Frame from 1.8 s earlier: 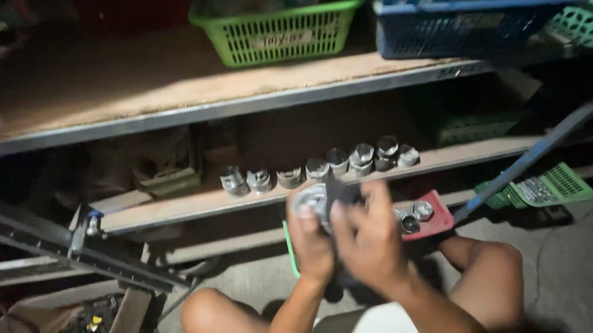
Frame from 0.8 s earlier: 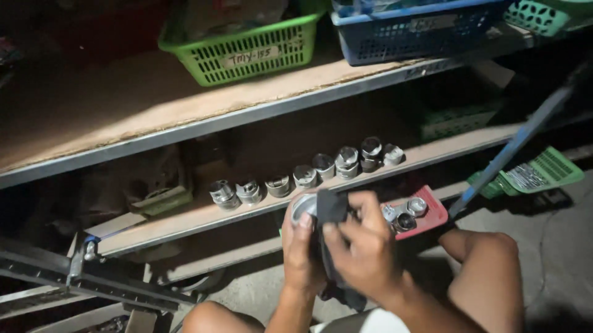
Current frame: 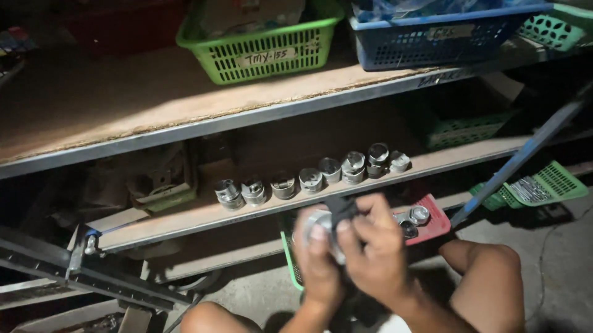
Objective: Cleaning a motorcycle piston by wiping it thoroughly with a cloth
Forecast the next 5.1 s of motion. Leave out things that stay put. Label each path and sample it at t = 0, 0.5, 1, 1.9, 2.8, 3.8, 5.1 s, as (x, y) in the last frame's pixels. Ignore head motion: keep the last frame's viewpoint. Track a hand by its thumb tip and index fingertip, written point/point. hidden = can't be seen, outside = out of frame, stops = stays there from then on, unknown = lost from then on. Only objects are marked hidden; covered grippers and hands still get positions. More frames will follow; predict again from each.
silver motorcycle piston: (321, 230) (306, 226) (310, 225) (312, 232) (320, 225) (297, 232) (332, 223)
dark grey cloth: (342, 222) (336, 247) (371, 263) (338, 245) (347, 246) (326, 259) (359, 237)
left hand: (312, 230)/(325, 208) (285, 219)/(306, 200) (273, 212)/(309, 193) (290, 231)/(311, 206) (294, 225)/(325, 211) (271, 223)/(307, 211) (332, 213)/(345, 208)
right hand: (338, 233)/(341, 237) (336, 254)/(334, 251) (368, 261)/(378, 240) (340, 251)/(336, 229) (338, 252)/(341, 240) (327, 258)/(325, 247) (361, 246)/(356, 232)

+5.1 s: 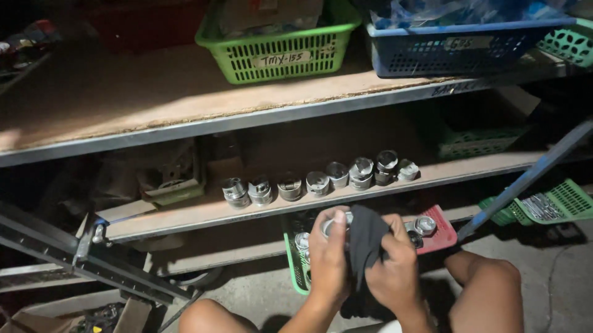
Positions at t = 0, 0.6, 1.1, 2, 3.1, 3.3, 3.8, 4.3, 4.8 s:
silver motorcycle piston: (337, 227) (338, 237) (329, 234) (337, 242) (320, 243) (342, 262) (334, 240) (311, 237) (317, 241)
dark grey cloth: (363, 242) (368, 247) (361, 256) (361, 240) (345, 272) (369, 269) (354, 256) (341, 270) (347, 270)
left hand: (338, 217)/(351, 213) (336, 233)/(340, 221) (335, 231)/(333, 220) (323, 237)/(334, 221) (314, 238)/(329, 227) (332, 256)/(343, 240) (313, 235)/(337, 224) (278, 227)/(315, 211) (275, 215)/(315, 215)
right hand: (364, 252)/(360, 238) (362, 260)/(360, 243) (367, 263)/(356, 253) (361, 248)/(353, 232) (360, 272)/(351, 264) (362, 266)/(357, 258) (350, 262)/(347, 249) (341, 272)/(335, 267) (338, 273)/(343, 259)

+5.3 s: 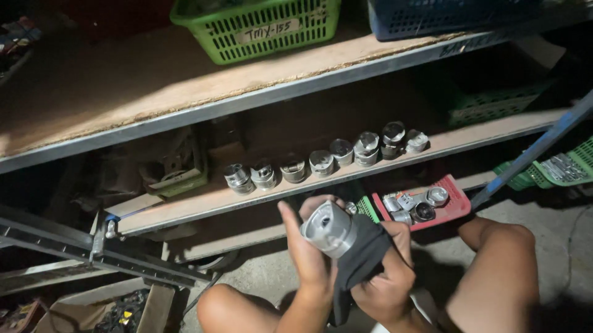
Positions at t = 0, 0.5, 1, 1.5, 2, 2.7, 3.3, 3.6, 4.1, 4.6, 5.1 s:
silver motorcycle piston: (329, 229) (346, 237) (343, 227) (359, 215) (340, 209) (334, 208) (350, 213) (356, 219) (357, 215) (365, 219) (385, 230)
dark grey cloth: (359, 256) (374, 261) (371, 251) (384, 244) (390, 248) (381, 251) (377, 235) (387, 236) (379, 237) (396, 240) (413, 247)
left hand: (280, 208)/(329, 201) (312, 247)/(348, 209) (311, 240)/(340, 202) (357, 244)/(359, 192) (310, 207)/(342, 193) (300, 201)/(339, 194) (323, 213)/(357, 204) (330, 211)/(361, 212) (339, 217)/(357, 218) (363, 231)/(352, 198) (403, 262)/(368, 208)
right hand: (345, 262)/(353, 243) (359, 256)/(357, 235) (363, 264)/(356, 220) (378, 248)/(375, 228) (386, 243)/(377, 230) (369, 257)/(365, 232) (369, 241)/(374, 210) (390, 234)/(383, 213) (379, 238)/(390, 215) (390, 241)/(390, 213) (412, 239)/(405, 213)

